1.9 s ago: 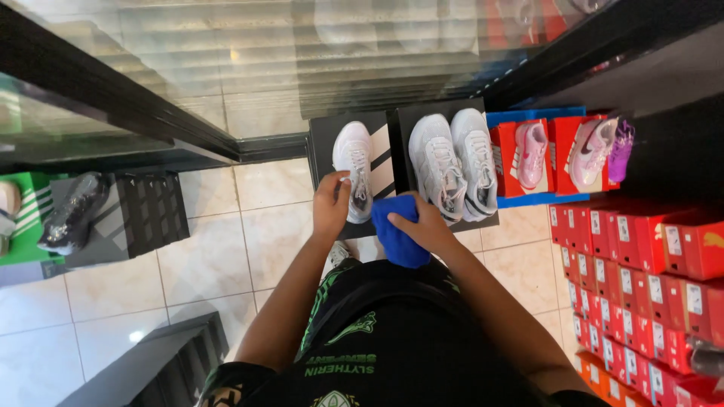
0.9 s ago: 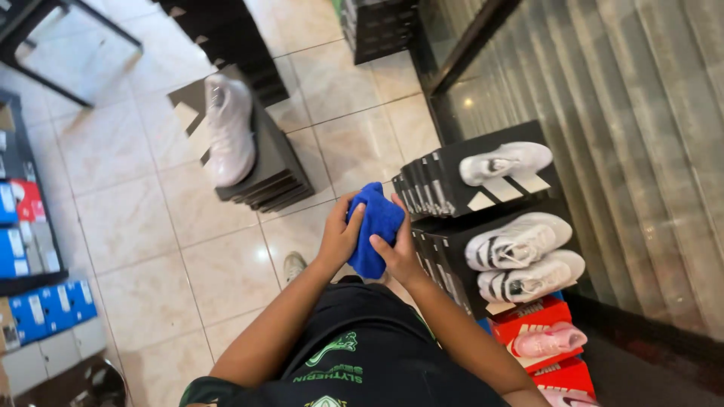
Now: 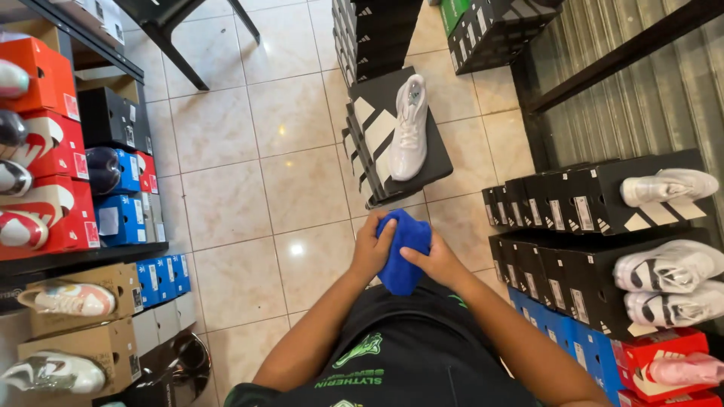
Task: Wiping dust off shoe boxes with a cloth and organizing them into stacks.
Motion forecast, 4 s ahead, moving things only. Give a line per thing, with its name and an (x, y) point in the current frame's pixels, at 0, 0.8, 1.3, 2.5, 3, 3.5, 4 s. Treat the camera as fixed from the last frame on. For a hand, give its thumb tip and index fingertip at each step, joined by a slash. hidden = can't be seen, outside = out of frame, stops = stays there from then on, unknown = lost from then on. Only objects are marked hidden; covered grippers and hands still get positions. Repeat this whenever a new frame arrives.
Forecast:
blue cloth: (403, 249) (418, 144) (416, 140) (449, 141) (521, 85) (389, 119) (364, 107)
white plastic-wrapped sneaker: (409, 128) (409, 128) (409, 128) (394, 109) (377, 101) (400, 87) (396, 45)
left hand: (393, 220)/(395, 216) (398, 114)/(408, 112) (386, 113)/(381, 113) (378, 79)/(379, 99) (351, 68)/(374, 95) (383, 101)/(373, 81) (372, 69)/(413, 84)
right hand: (404, 255)/(408, 229) (412, 151)/(418, 133) (418, 138)/(432, 123) (470, 143)/(466, 134) (541, 100)/(531, 81) (386, 159)/(385, 123) (381, 149)/(369, 106)

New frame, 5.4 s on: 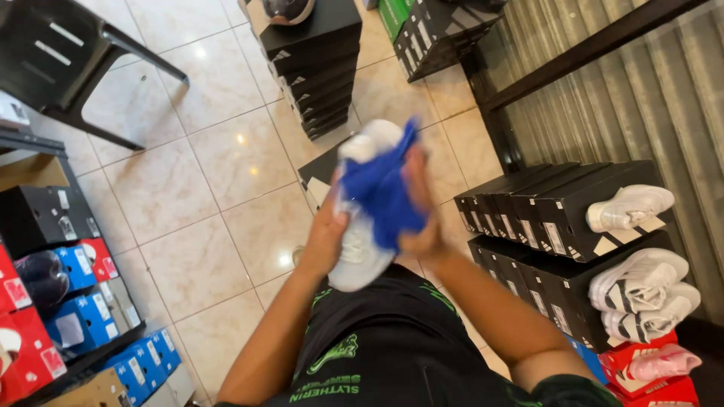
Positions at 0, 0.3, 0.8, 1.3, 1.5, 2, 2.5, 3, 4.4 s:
blue cloth: (382, 189) (343, 202) (402, 114) (434, 155) (379, 175) (359, 231) (400, 201) (398, 217) (401, 205)
white plastic-wrapped sneaker: (360, 215) (336, 146) (359, 217) (373, 191) (328, 193) (284, 204) (362, 192) (323, 160) (357, 165)
left hand: (339, 209)/(342, 176) (326, 209)/(318, 178) (334, 212)/(346, 180) (334, 196)/(326, 158) (305, 200)/(333, 173) (278, 219)/(300, 167) (354, 182)/(331, 148) (290, 156)/(293, 135) (378, 215)/(337, 162)
right hand: (388, 224)/(390, 173) (349, 274)/(328, 218) (418, 134)/(405, 127) (373, 193)/(370, 166) (374, 215)/(371, 185) (362, 269)/(349, 226) (394, 198)/(384, 193) (381, 248)/(382, 226) (387, 227)/(393, 201)

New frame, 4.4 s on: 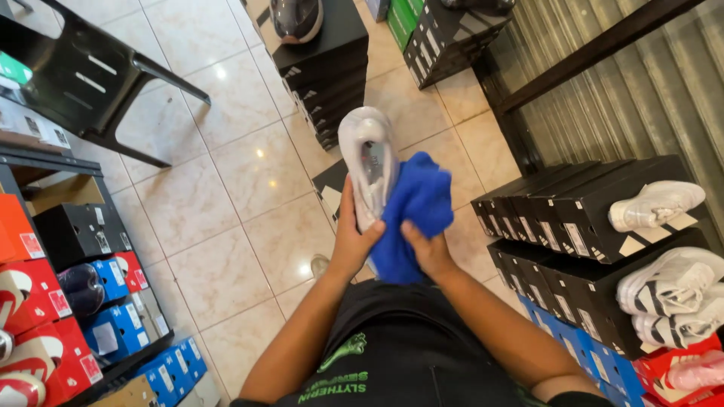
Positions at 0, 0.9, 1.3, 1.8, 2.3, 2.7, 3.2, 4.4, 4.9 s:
blue cloth: (414, 213) (426, 228) (436, 227) (387, 101) (396, 146) (407, 207) (447, 194) (410, 202) (380, 227)
white plastic-wrapped sneaker: (369, 175) (351, 38) (348, 13) (341, 10) (345, 68) stops
black shoe box with white stripes: (331, 190) (331, 190) (331, 190) (331, 190) (331, 190) (358, 193) (364, 200) (365, 205) (361, 200)
left hand: (389, 223)/(350, 173) (366, 37)/(334, 28) (350, 11)/(330, 7) (340, 16)/(316, 2) (333, 180)/(306, 174) (361, 229)/(347, 230) (423, 229)/(403, 200) (352, 230)/(332, 217) (347, 216)/(339, 213)
right hand: (401, 235)/(406, 209) (425, 232)/(432, 213) (434, 232)/(436, 218) (377, 107)/(386, 96) (388, 154)/(400, 140) (401, 203)/(415, 198) (443, 186)/(452, 186) (404, 225)/(419, 199) (388, 256)/(383, 231)

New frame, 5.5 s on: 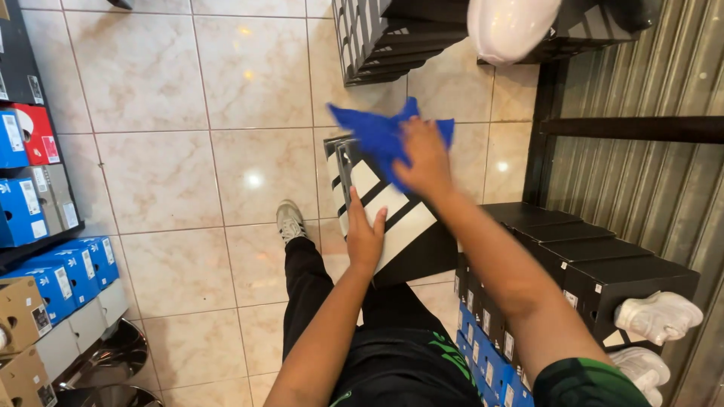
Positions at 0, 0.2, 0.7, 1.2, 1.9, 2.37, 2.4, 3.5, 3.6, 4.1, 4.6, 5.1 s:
blue cloth: (387, 138) (391, 129) (424, 108) (451, 236) (452, 191) (442, 191) (442, 191) (440, 141) (435, 138) (448, 264) (365, 279) (404, 281)
black shoe box with white stripes: (398, 213) (398, 213) (399, 208) (404, 203) (412, 208) (398, 207) (398, 206) (392, 207) (393, 207) (392, 201) (399, 198) (407, 195)
left hand: (384, 210)/(352, 188) (383, 209)/(350, 188) (382, 210)/(349, 189) (385, 205)/(347, 186) (414, 147)/(414, 112) (433, 136)/(426, 126) (433, 136)/(425, 126) (427, 143)/(421, 127) (425, 141)/(420, 125) (427, 136)/(422, 111) (428, 134)/(418, 119) (430, 128)/(417, 115)
right hand: (390, 160)/(401, 139) (389, 121)/(406, 123) (423, 126)/(432, 118) (451, 238)/(444, 237) (435, 208)/(453, 194) (427, 207)/(445, 197) (427, 207)/(445, 197) (432, 150)/(432, 144) (430, 157)/(432, 148) (447, 268)/(439, 266) (392, 276)/(387, 261) (401, 285)/(388, 284)

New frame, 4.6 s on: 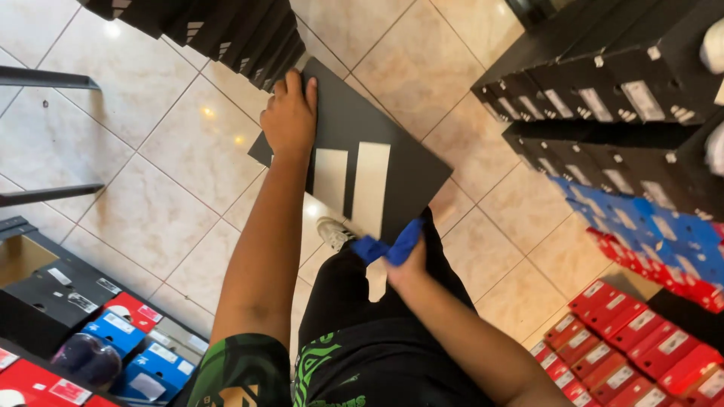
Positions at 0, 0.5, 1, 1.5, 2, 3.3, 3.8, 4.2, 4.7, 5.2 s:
blue cloth: (390, 245) (425, 220) (361, 266) (277, 168) (340, 208) (311, 269) (310, 287) (377, 205) (321, 140) (286, 115)
black shoe box with white stripes: (353, 156) (358, 146) (358, 154) (345, 152) (352, 151) (322, 250) stops
left hand: (311, 81)/(292, 78) (304, 76)/(285, 76) (361, 295)/(349, 248) (284, 176)/(280, 171) (332, 196)/(320, 191) (323, 268)/(308, 271) (327, 283)/(312, 290) (345, 242)/(323, 229) (345, 192)/(321, 197) (349, 188)/(322, 200)
right hand: (412, 224)/(398, 215) (425, 226)/(411, 235) (372, 274)/(360, 247) (378, 150)/(382, 96) (381, 146)/(384, 96) (340, 242)/(334, 224) (337, 272)/(324, 251) (393, 233)/(389, 198) (359, 166)/(328, 151) (290, 121)/(289, 107)

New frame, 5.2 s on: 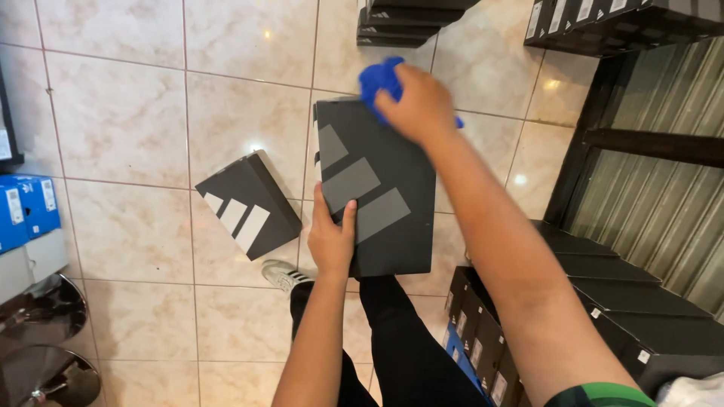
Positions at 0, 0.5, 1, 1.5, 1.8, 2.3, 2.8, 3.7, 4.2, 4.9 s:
blue cloth: (382, 88) (333, 127) (437, 119) (404, 254) (365, 234) (364, 190) (353, 201) (354, 253) (380, 234) (432, 260)
black shoe box with gray stripes: (376, 187) (380, 185) (372, 185) (369, 180) (376, 174) (377, 174) (383, 175) (382, 177) (386, 168) (380, 166)
left hand: (353, 206)/(316, 186) (350, 207)/(318, 188) (355, 202)/(318, 185) (351, 203)/(318, 184) (341, 228)/(315, 193) (336, 184)/(325, 157) (322, 192)/(332, 182) (334, 274)/(337, 269) (339, 226)/(332, 199) (336, 221)/(326, 196)
right hand: (381, 98)/(392, 85) (333, 181)/(329, 141) (422, 153)/(443, 126) (386, 287)/(398, 252) (353, 290)/(362, 240) (411, 206)/(429, 176) (414, 204)/(434, 175) (340, 308)/(346, 267) (357, 263)/(354, 234) (416, 267)/(449, 261)

